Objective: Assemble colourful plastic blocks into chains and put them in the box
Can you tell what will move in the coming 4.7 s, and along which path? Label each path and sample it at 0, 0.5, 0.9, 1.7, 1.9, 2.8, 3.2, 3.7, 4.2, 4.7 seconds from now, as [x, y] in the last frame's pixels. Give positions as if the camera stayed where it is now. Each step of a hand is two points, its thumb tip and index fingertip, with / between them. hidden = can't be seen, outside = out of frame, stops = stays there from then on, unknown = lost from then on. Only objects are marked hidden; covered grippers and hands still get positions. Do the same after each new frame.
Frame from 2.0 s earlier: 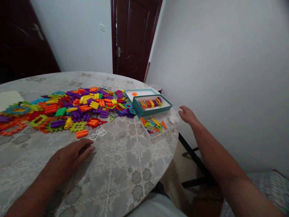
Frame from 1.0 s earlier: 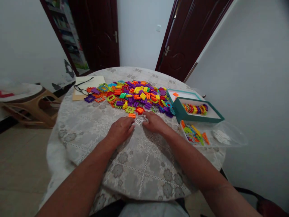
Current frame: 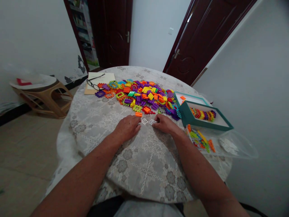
white square frame piece: [144, 121] [144, 121] [144, 120] [144, 122] [144, 122] [218, 124] hidden hidden hidden hidden
white square lattice piece: [153, 122] [146, 121] [146, 120] [145, 122] [145, 122] [220, 125] hidden hidden hidden hidden
right hand: [154, 125]/[155, 122] [147, 124]/[144, 119] [145, 124]/[144, 120] [143, 124]/[141, 121] [143, 124]/[143, 121] [220, 125]/[216, 123] [249, 131]/[242, 127] [178, 150]/[170, 147] [159, 170]/[161, 169] [158, 169]/[160, 169]

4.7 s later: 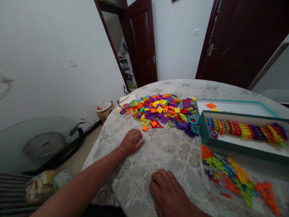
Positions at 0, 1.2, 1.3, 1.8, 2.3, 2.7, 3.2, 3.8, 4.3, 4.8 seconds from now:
left hand: [144, 140]/[143, 139] [143, 140]/[142, 140] [143, 140]/[142, 139] [142, 140]/[141, 139] [141, 141]/[141, 140] [140, 140]/[141, 140] [140, 138]/[141, 138] [134, 128]/[133, 119] [130, 114]/[128, 109] [136, 124]/[138, 121]
right hand: [153, 191]/[154, 192] [156, 199]/[152, 193] [156, 198]/[153, 192] [157, 190]/[155, 190] unknown

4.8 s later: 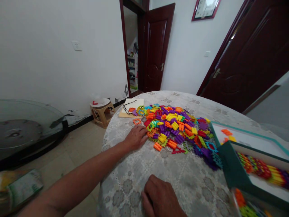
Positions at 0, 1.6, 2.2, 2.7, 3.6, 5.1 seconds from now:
green ridged block: [154, 124] [150, 141] [159, 146] stops
left hand: [147, 137]/[148, 133] [156, 126]/[151, 124] [149, 135]/[148, 131] [149, 152]/[148, 141] [144, 132]/[144, 128] [151, 142]/[149, 138]
right hand: [146, 196]/[145, 196] [158, 169]/[155, 163] [164, 166]/[161, 159] [167, 166]/[163, 158] [166, 171]/[162, 166] [161, 166]/[162, 161]

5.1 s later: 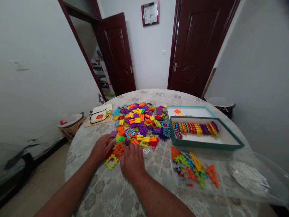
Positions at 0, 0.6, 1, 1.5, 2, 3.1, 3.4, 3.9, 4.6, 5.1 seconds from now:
green ridged block: [121, 140] [121, 140] [121, 140] [121, 140] [121, 140] [123, 149] [123, 159] stops
red toothed tile: hidden hidden hidden hidden [129, 146] [134, 143] [134, 143] [139, 143] [131, 151] [131, 150]
yellow toothed tile: hidden hidden hidden hidden hidden hidden [130, 151] [130, 151] [120, 151] [122, 150]
left hand: [114, 140]/[115, 138] [121, 137]/[123, 136] [118, 139]/[120, 136] [116, 139]/[117, 135] [120, 141]/[121, 137] [122, 144]/[127, 138] [123, 154]/[126, 142] [125, 155]/[128, 145] [121, 155]/[124, 138] [120, 157]/[125, 146]
right hand: [123, 156]/[124, 152] [124, 153]/[126, 144] [111, 173]/[115, 157] [107, 180]/[112, 160] [132, 148]/[131, 142] [134, 148]/[136, 139] [138, 144]/[138, 142] [142, 141]/[141, 138] [131, 147]/[134, 141] [131, 149]/[133, 146]

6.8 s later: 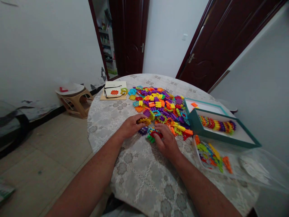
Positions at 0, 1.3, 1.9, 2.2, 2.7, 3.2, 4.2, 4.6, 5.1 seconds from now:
red toothed tile: [156, 135] [158, 134] [155, 140] [160, 141] [163, 153] [163, 152] hidden hidden hidden
yellow toothed tile: [144, 121] hidden [152, 132] [157, 134] [161, 147] [161, 147] hidden hidden hidden
purple toothed tile: [143, 131] [142, 128] [149, 133] [153, 133] [159, 145] [159, 143] hidden hidden hidden
blue toothed tile: [153, 131] [160, 129] [157, 136] [161, 137] [163, 150] [162, 150] hidden hidden hidden
left hand: [145, 125]/[148, 120] [143, 131]/[146, 124] [149, 132]/[150, 130] [152, 140]/[154, 135] [156, 151]/[159, 146] [159, 150]/[161, 143] [156, 131]/[153, 131] [155, 129]/[152, 129] [150, 127]/[150, 125]
right hand: [156, 134]/[153, 131] [159, 131]/[159, 126] [155, 138]/[154, 133] [160, 141]/[158, 130] [162, 155]/[160, 147] [162, 154]/[160, 145] [207, 128]/[211, 127] [205, 125]/[208, 130] [214, 123]/[215, 126]

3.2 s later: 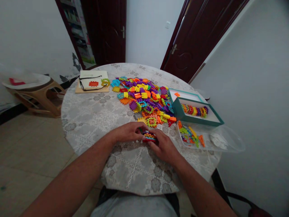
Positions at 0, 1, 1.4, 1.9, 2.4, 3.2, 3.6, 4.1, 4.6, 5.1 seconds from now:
green ridged block: [139, 127] [139, 127] [139, 127] [139, 127] [141, 127] [177, 93] [173, 94] stops
yellow toothed tile: [142, 121] [142, 121] [142, 121] [142, 121] [142, 121] [142, 121] [142, 121] [145, 124] [144, 128] [144, 128]
lime green toothed frame: [152, 122] [152, 122] [152, 122] [152, 122] [152, 122] [152, 122] [152, 122] [155, 120] [146, 126] [151, 127]
left hand: [146, 139]/[149, 133] [143, 122]/[141, 122] [142, 120]/[139, 121] [137, 119]/[136, 117] [139, 130]/[140, 125] [138, 126]/[140, 118] [139, 126]/[142, 119] [139, 125]/[144, 122] [140, 127]/[144, 125] [140, 128]/[140, 128]
right hand: [150, 142]/[147, 134] [187, 115]/[190, 113] [186, 112]/[187, 116] [192, 110]/[193, 112] [147, 130]/[144, 123] [183, 94]/[182, 88] [152, 122]/[153, 115] [155, 120]/[152, 116] [151, 131]/[141, 122] [158, 122]/[156, 120]

